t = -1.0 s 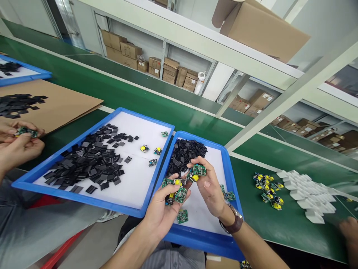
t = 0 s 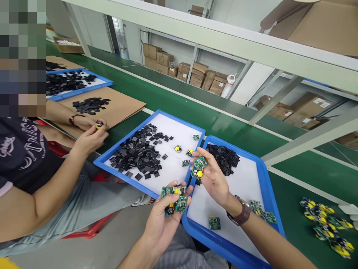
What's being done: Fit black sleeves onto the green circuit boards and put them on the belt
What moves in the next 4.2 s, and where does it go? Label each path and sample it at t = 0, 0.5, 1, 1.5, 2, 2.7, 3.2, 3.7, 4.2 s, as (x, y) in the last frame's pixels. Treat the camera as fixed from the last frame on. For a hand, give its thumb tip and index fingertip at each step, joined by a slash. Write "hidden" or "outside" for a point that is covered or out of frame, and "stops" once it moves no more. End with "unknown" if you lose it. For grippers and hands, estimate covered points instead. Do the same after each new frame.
large bunch of green circuit boards: (174, 199) (167, 217) (164, 211) (180, 191) (213, 191) (231, 191) (234, 191) (232, 192) (241, 196)
small bunch of green circuit boards: (199, 167) (161, 162) (165, 166) (205, 174) (250, 187) (274, 198) (278, 200) (286, 206) (291, 204)
left hand: (180, 195)/(175, 182) (173, 212)/(168, 195) (169, 205)/(165, 189) (177, 175)/(183, 171) (209, 173)/(215, 169) (228, 171)/(234, 171) (230, 170)/(238, 172) (230, 171)/(237, 173) (242, 177)/(250, 184)
right hand: (204, 169)/(198, 150) (165, 160)/(158, 148) (168, 165)/(160, 151) (215, 173)/(201, 154) (264, 190)/(248, 168) (288, 203)/(269, 179) (292, 206)/(275, 182) (301, 214)/(283, 187) (313, 210)/(292, 185)

